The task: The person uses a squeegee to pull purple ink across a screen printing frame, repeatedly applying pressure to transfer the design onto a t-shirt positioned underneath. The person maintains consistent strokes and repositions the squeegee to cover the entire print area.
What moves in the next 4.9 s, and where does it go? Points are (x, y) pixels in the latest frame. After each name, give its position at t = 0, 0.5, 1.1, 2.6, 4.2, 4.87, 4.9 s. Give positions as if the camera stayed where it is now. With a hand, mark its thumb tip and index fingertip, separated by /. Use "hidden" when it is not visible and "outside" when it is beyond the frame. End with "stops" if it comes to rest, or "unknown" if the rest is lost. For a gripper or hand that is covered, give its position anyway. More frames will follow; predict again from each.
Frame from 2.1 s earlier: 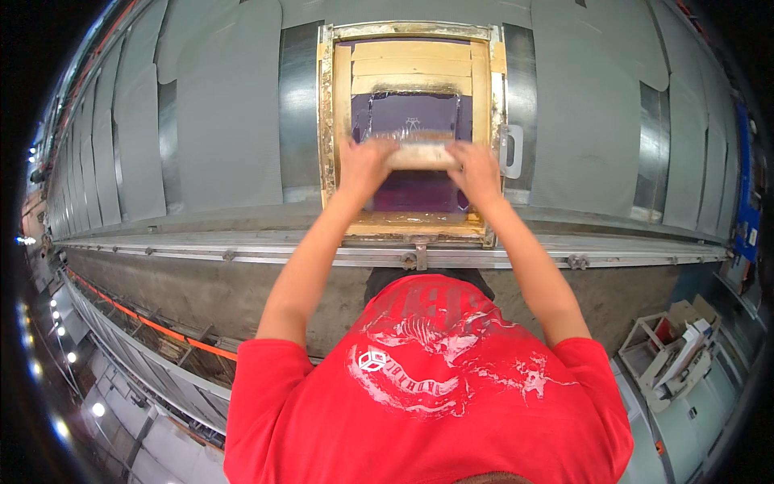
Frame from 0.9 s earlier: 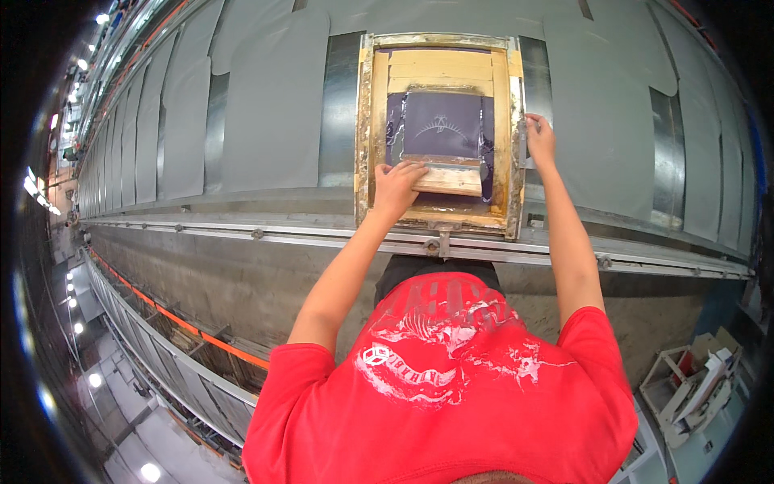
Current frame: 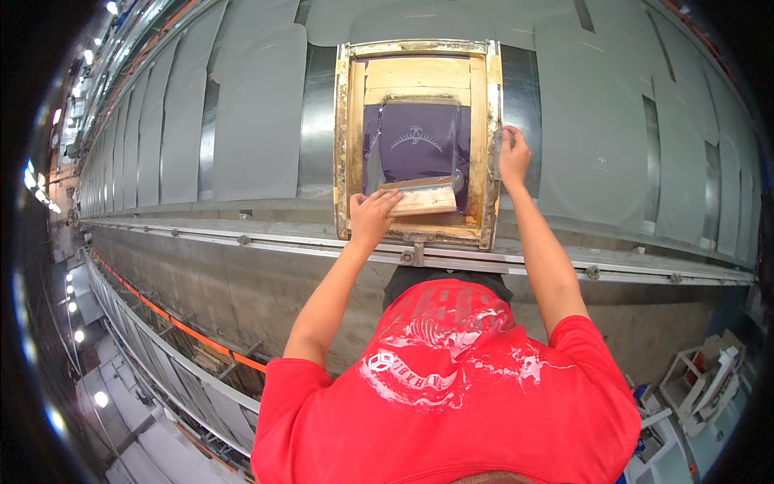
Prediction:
screen printing frame: (417, 140) (270, 153) stops
wooden squeegee: (417, 198) (419, 161) (418, 181) (422, 189) (280, 159) (277, 145) (276, 136)
left hand: (388, 218)/(400, 195) (388, 172)/(398, 154) (389, 181)/(400, 168) (397, 197)/(405, 184) (262, 170)/(266, 156) (261, 160)/(266, 149) (262, 151)/(267, 140)
right hand: (506, 130)/(506, 128) (462, 143)/(473, 123) (449, 192)/(446, 170) (497, 150)/(505, 141) (282, 151)/(298, 130) (297, 156)/(291, 143) (296, 145)/(291, 132)

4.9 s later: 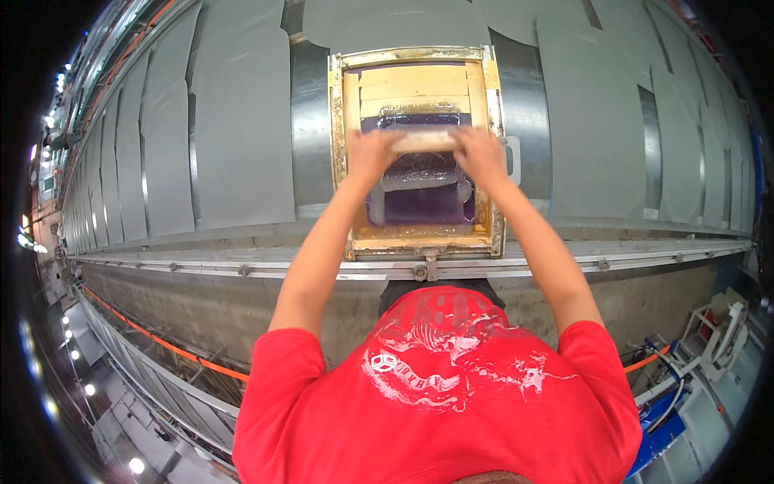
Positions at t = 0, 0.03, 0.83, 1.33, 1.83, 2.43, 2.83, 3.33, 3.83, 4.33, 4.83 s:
screen printing frame: (418, 151) (418, 151) (418, 151) (418, 151) (357, 149) (268, 172) (275, 166) stops
wooden squeegee: (424, 142) (423, 130) (428, 129) (426, 198) (373, 209) (281, 226) (284, 206) (290, 186) (291, 149) (280, 139) (287, 209)
left hand: (392, 158)/(402, 145) (393, 146)/(403, 133) (398, 137)/(404, 126) (399, 206)/(409, 192) (349, 225)/(354, 207) (266, 242)/(266, 225) (265, 220)/(267, 206) (271, 196)/(275, 183) (270, 163)/(275, 151) (261, 153)/(265, 140) (268, 214)/(273, 202)
right hand: (459, 158)/(454, 142) (458, 145)/(453, 128) (456, 144)/(453, 126) (504, 144)/(512, 134) (460, 114)/(461, 110) (346, 141)/(349, 137) (323, 157)/(334, 135) (315, 194)/(307, 177) (317, 161)/(309, 143) (306, 147)/(298, 131) (310, 219)/(306, 199)

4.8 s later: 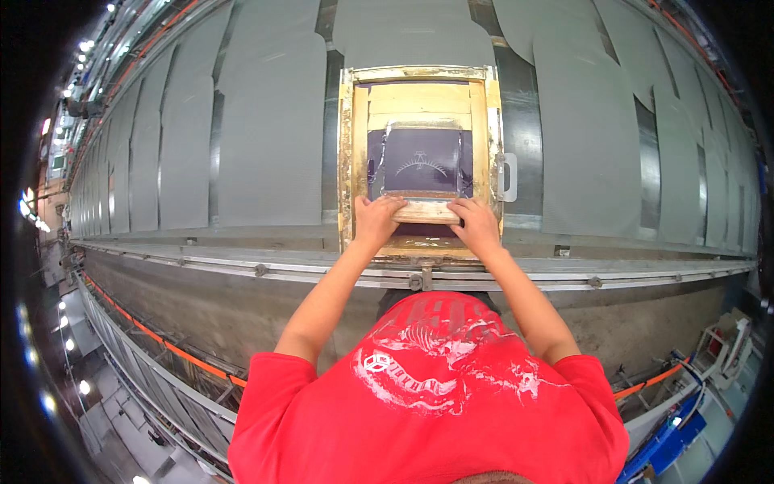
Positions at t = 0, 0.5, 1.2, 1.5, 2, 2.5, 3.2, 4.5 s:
screen printing frame: (420, 163) (416, 167) (282, 168) (282, 171) (282, 171) (282, 171) (282, 171) (205, 183)
wooden squeegee: (423, 211) (421, 217) (286, 224) (285, 245) (283, 160) (283, 151) (286, 146) (208, 224)
left hand: (394, 214)/(405, 201) (396, 229)/(403, 211) (265, 242)/(268, 223) (267, 252)/(270, 236) (265, 172)/(271, 159) (266, 166)/(270, 151) (268, 159)/(274, 146) (202, 237)/(201, 224)
right hand: (452, 224)/(451, 203) (510, 140)/(510, 138) (353, 147)/(356, 146) (356, 149)/(361, 142) (306, 171)/(301, 153) (307, 163)/(303, 147) (307, 158)/(305, 142) (247, 161)/(252, 158)

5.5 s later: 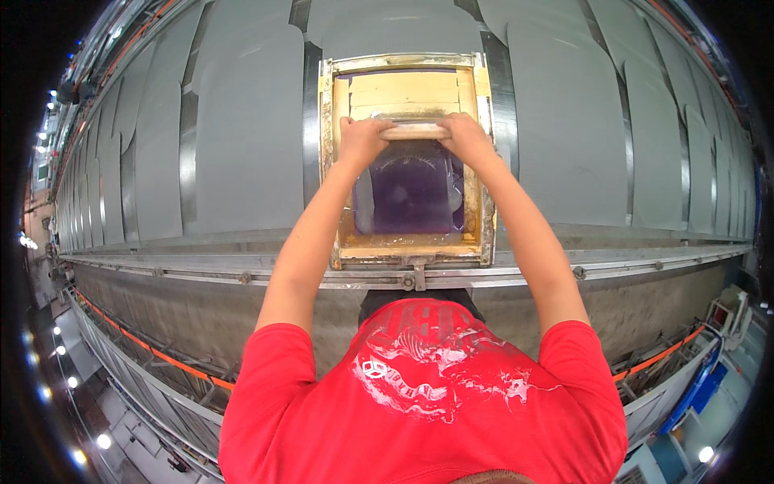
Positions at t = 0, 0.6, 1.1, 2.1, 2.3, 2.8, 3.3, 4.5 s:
screen printing frame: (408, 159) (408, 159) (408, 159) (408, 160) (347, 157) (279, 167) stops
wooden squeegee: (414, 131) (416, 134) (416, 159) (411, 221) (356, 219) (279, 229) (276, 190) (274, 207)
left hand: (384, 145)/(393, 133) (386, 147)/(395, 133) (381, 164)/(394, 151) (380, 232)/(390, 212) (331, 237)/(336, 216) (260, 245)/(262, 227) (255, 202)/(259, 187) (254, 212)/(259, 198)
right hand: (441, 146)/(440, 125) (448, 150)/(445, 131) (448, 170)/(446, 151) (504, 132)/(504, 128) (449, 129)/(448, 127) (351, 143)/(355, 140) (293, 166)/(305, 142) (302, 212)/(292, 192)

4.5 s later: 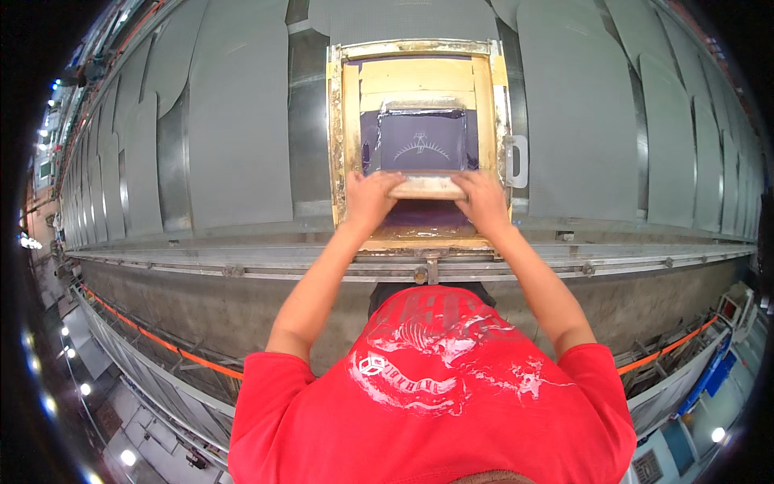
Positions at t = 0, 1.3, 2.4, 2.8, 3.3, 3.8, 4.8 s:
screen printing frame: (420, 145) (419, 147) (396, 149) (396, 149) (396, 149) (396, 149) (398, 155)
wooden squeegee: (426, 188) (434, 213) (402, 159) (401, 179) (404, 142) (407, 120) (404, 252)
left hand: (390, 191)/(403, 175) (405, 228)/(414, 208) (369, 171)/(380, 156) (371, 186)/(381, 170) (375, 148)/(382, 137) (378, 131)/(386, 119) (375, 258)/(386, 244)
right hand: (462, 196)/(455, 172) (521, 125)/(522, 122) (447, 146)/(455, 126) (430, 189)/(426, 169) (435, 156)/(430, 137) (441, 136)/(434, 117) (437, 263)/(423, 248)

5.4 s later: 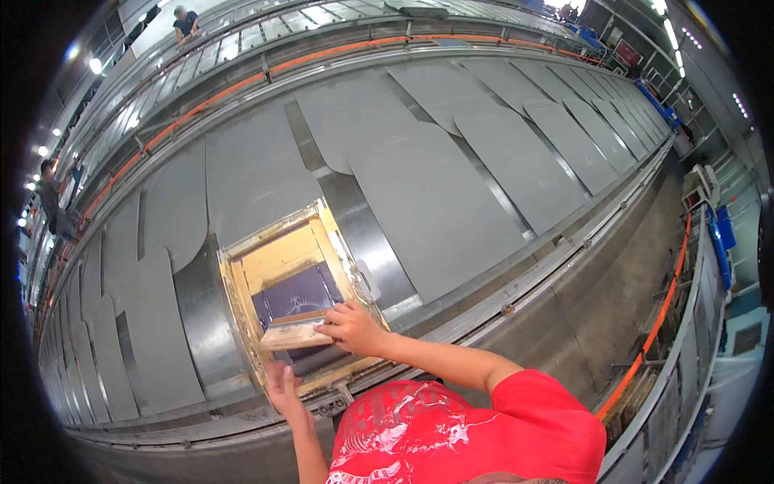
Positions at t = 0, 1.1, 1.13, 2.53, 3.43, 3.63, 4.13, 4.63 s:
wooden squeegee: (298, 333) (262, 350) (263, 350) (315, 353) (266, 322) (276, 293) (334, 322) (298, 356)
left hand: (283, 368)/(272, 358) (272, 361)/(256, 353) (274, 360)/(259, 353) (312, 373)/(306, 359) (277, 330)/(270, 334) (280, 309)/(272, 296) (312, 320)/(328, 312) (286, 376)/(289, 357)
right hand: (334, 342)/(320, 329) (366, 270)/(371, 252) (364, 269)/(369, 252) (359, 253)/(356, 250) (356, 273)/(353, 270) (356, 272)/(352, 268) (356, 271)/(353, 265) (361, 264)/(358, 263)

